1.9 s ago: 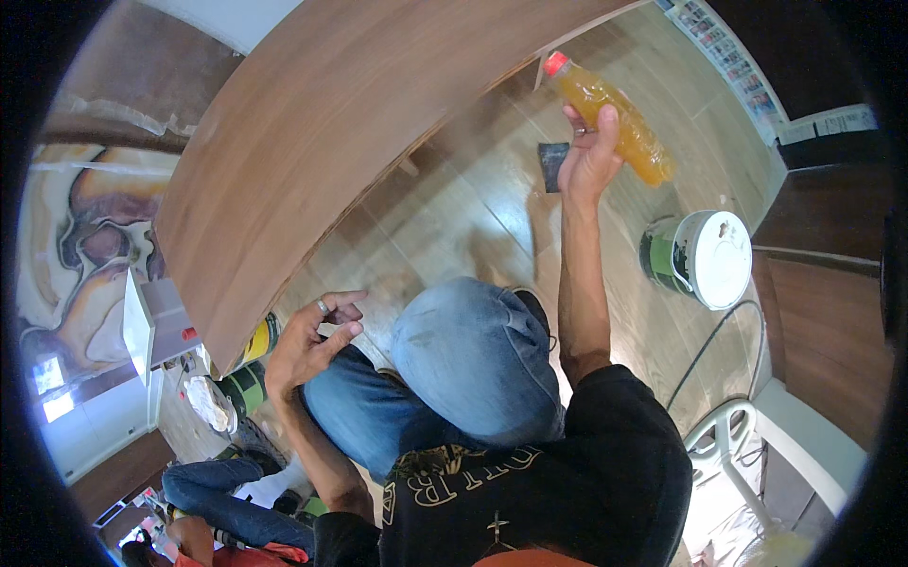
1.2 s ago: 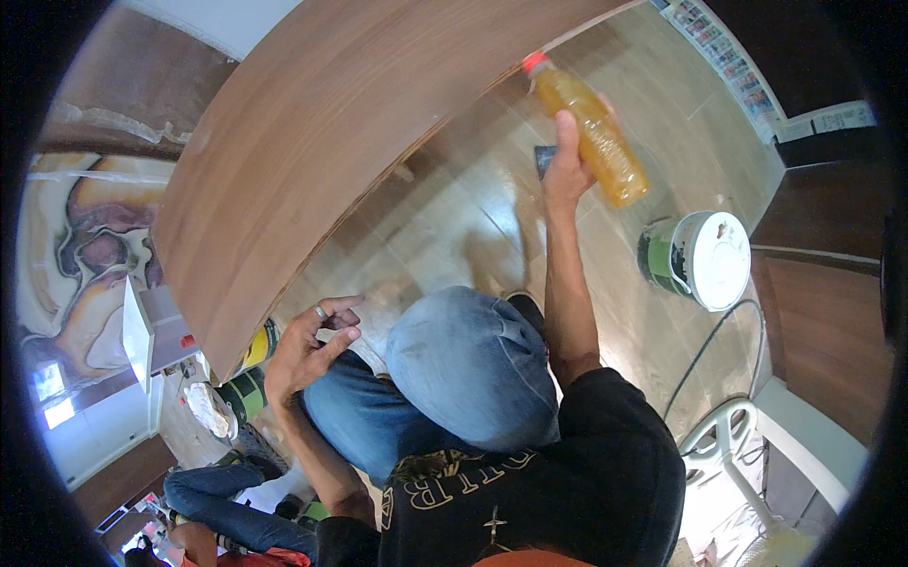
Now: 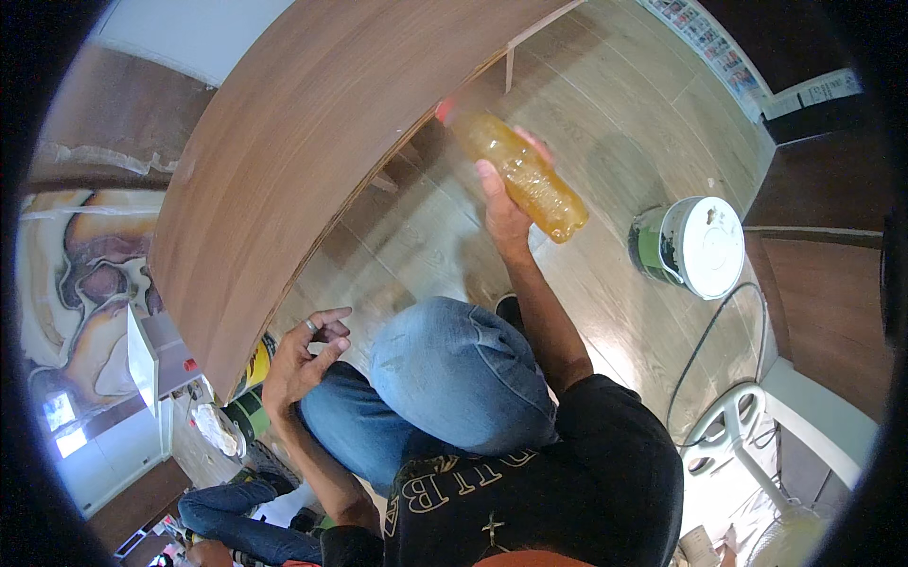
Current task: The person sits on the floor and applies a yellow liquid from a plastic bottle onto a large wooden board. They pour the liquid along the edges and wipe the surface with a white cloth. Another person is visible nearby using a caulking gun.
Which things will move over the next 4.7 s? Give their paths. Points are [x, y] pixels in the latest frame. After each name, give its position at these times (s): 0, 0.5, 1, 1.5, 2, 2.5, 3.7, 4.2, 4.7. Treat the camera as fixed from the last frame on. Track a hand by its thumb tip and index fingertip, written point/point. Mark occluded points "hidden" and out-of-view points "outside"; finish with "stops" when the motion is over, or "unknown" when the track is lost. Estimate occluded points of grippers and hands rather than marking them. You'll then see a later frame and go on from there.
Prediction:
plastic bottle of yellow liquid with red cap: [516, 170] [589, 95] [578, 108] [579, 106] [605, 81] [591, 91] [613, 68] [629, 68] [614, 81]
left hand: [346, 344]/[345, 313] [346, 343]/[344, 311] [345, 342]/[343, 313] [344, 343]/[342, 313] [345, 340]/[343, 310] [345, 339]/[344, 310] [372, 31]/[374, 21] [397, 28]/[393, 16] [397, 26]/[392, 16]
right hand: [488, 153]/[528, 125] [567, 84]/[592, 71] [562, 92]/[583, 77] [557, 95]/[578, 81] [580, 72]/[601, 60] [572, 75]/[598, 62] [609, 59]/[608, 50] [604, 56]/[624, 47] [605, 65]/[613, 58]

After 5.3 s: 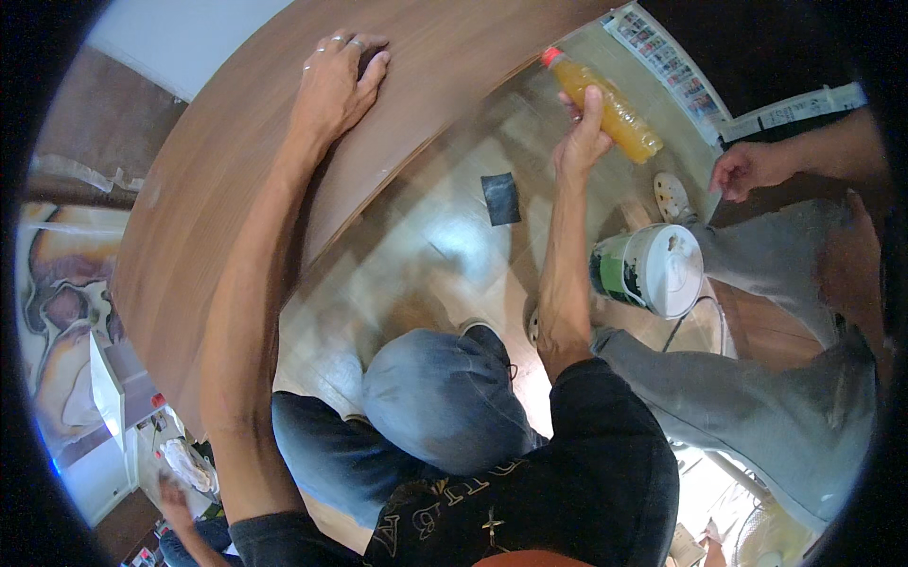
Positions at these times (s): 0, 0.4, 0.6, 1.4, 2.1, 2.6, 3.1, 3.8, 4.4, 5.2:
plastic bottle of yellow liquid with red cap: [604, 106] [611, 99] [602, 104] [608, 98] [622, 90] [609, 98] [630, 81] [621, 83] [644, 72] [647, 67]
right hand: [600, 88]/[600, 81] [601, 85]/[602, 77] [596, 88]/[602, 80] [619, 92]/[610, 83] [611, 77]/[620, 72] [604, 80]/[615, 77] [624, 67]/[631, 64] [620, 69]/[624, 65] [632, 60]/[636, 57] [642, 54]/[642, 51]

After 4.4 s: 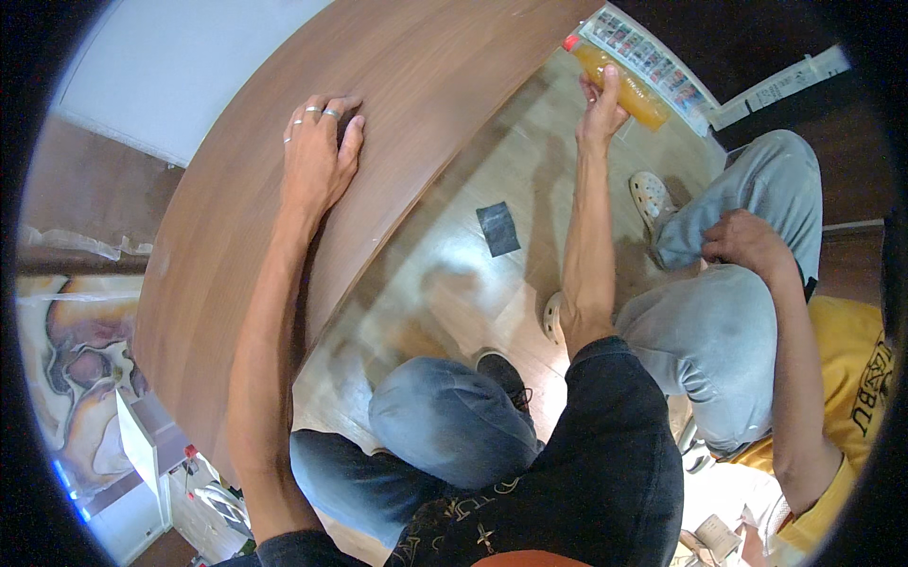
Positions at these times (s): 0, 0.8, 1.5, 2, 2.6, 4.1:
plastic bottle of yellow liquid with red cap: [619, 82] [621, 75] [619, 83] [625, 72] [614, 77] [628, 60]
left hand: [355, 120]/[351, 102] [354, 120]/[350, 104] [356, 95]/[349, 84] [366, 75]/[359, 56] [359, 80]/[353, 61] [359, 81]/[353, 62]
right hand: [605, 72]/[609, 67] [614, 63]/[614, 59] [616, 69]/[617, 66] [625, 61]/[620, 59] [612, 63]/[617, 61] [626, 51]/[620, 48]

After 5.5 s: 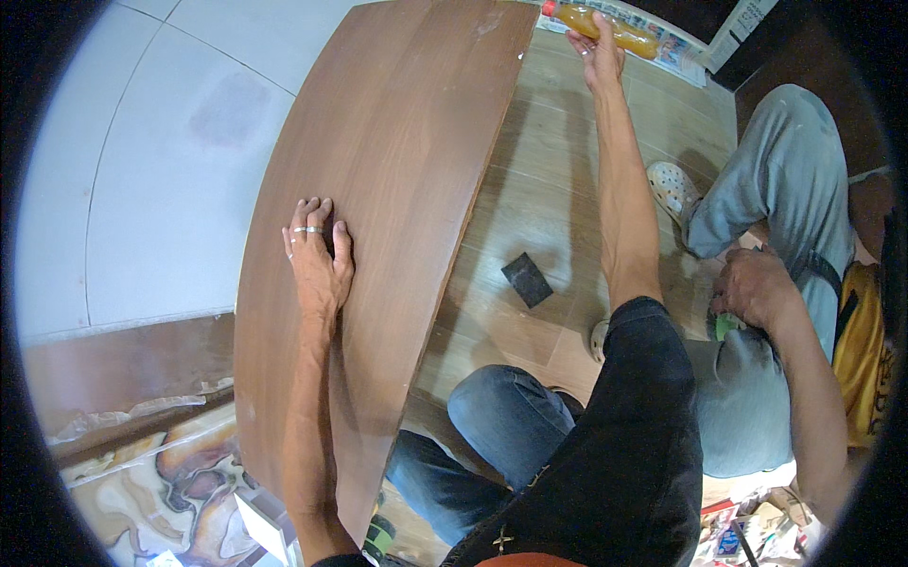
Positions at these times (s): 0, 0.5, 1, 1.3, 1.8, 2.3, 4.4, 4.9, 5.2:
plastic bottle of yellow liquid with red cap: [603, 28] [603, 34] [604, 37] [593, 58] [595, 54] [598, 53] [575, 148] [578, 137] [565, 180]
right hand: [597, 17]/[590, 19] [594, 22]/[589, 23] [592, 26]/[591, 24] [584, 46]/[584, 41] [586, 43]/[584, 40] [586, 43]/[586, 36] [568, 134]/[570, 122] [564, 133]/[566, 120] [554, 171]/[559, 154]

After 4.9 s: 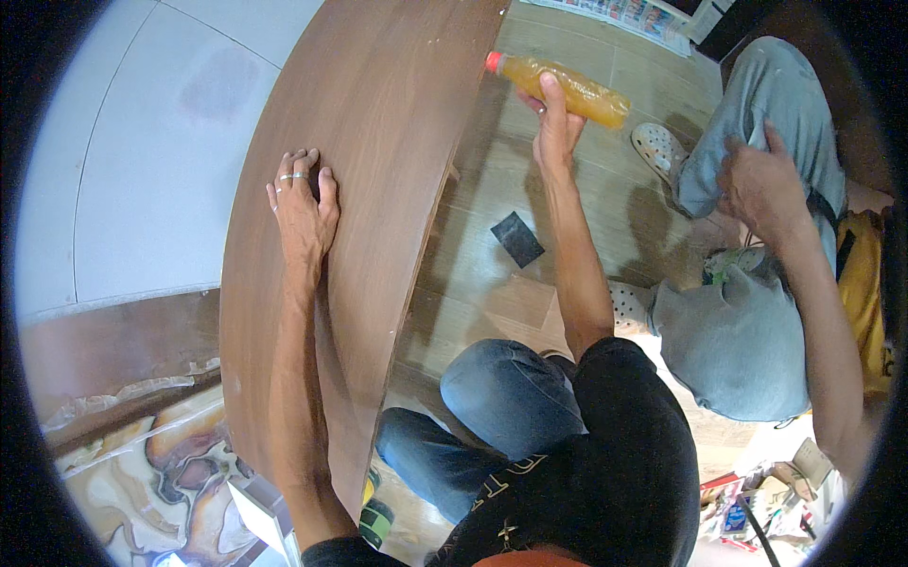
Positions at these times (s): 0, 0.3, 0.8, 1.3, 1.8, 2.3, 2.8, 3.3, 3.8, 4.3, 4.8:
plastic bottle of yellow liquid with red cap: [560, 88] [549, 128] [540, 180] [553, 130] [554, 142] [508, 281] [540, 451] hidden hidden hidden hidden
left hand: [324, 171]/[313, 152] [325, 170]/[313, 153] [325, 169]/[315, 152] [332, 164]/[319, 147] [332, 162]/[318, 146] [337, 164]/[328, 152] [408, 354]/[400, 329] outside/[462, 554] outside unknown
right hand: [547, 83]/[549, 73] [538, 118]/[543, 105] [528, 171]/[535, 149] [539, 125]/[547, 108] [539, 126]/[546, 106] [504, 271]/[504, 258] [519, 428]/[532, 387] outside unknown

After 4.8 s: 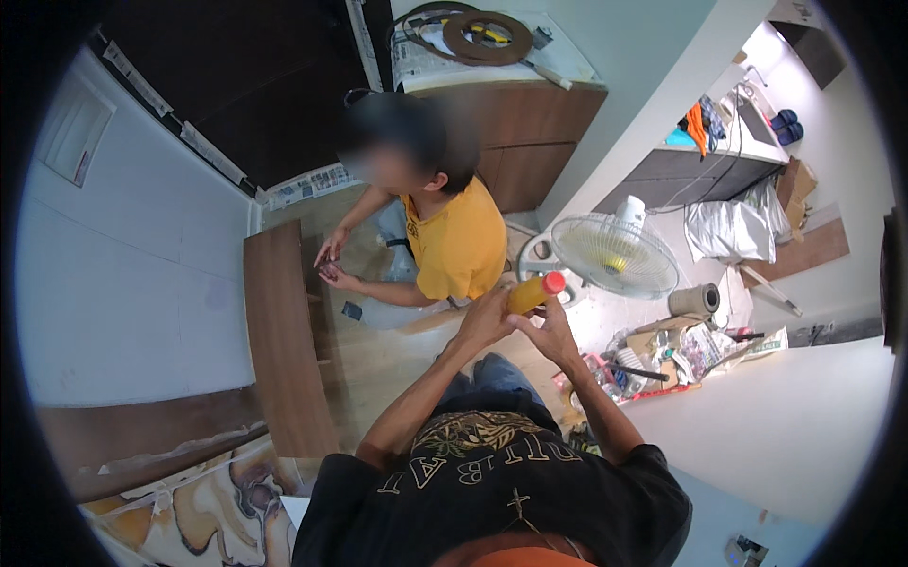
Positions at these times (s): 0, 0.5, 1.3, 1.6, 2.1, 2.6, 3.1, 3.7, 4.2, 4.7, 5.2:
plastic bottle of yellow liquid with red cap: [533, 292] [593, 55] [565, 35] stops
curled brown edge banding strip: [414, 14] [414, 14] [414, 14] [414, 14] [408, 8] outside outside [204, 28] hidden [157, 427] [399, 535]
white cloth: hidden [439, 29] [439, 29] [439, 29] [439, 29] [439, 29] [439, 29] [439, 18] outside [296, 257] [445, 480]
left hand: [527, 318]/[521, 288] [536, 267]/[529, 230] [558, 241]/[547, 219] [561, 241]/[552, 223] [544, 243]/[533, 230] [521, 117]/[515, 99] outside [204, 120]/[211, 123] [173, 125]/[187, 125] [257, 455]/[258, 449] [424, 532]/[421, 525]
right hand: [512, 321]/[528, 286] [579, 64]/[589, 62] [554, 45]/[565, 40] [426, 21]/[426, 20] [404, 24]/[407, 23] outside outside [440, 7]/[441, 5] outside [275, 192]/[257, 222] [410, 514]/[410, 504]

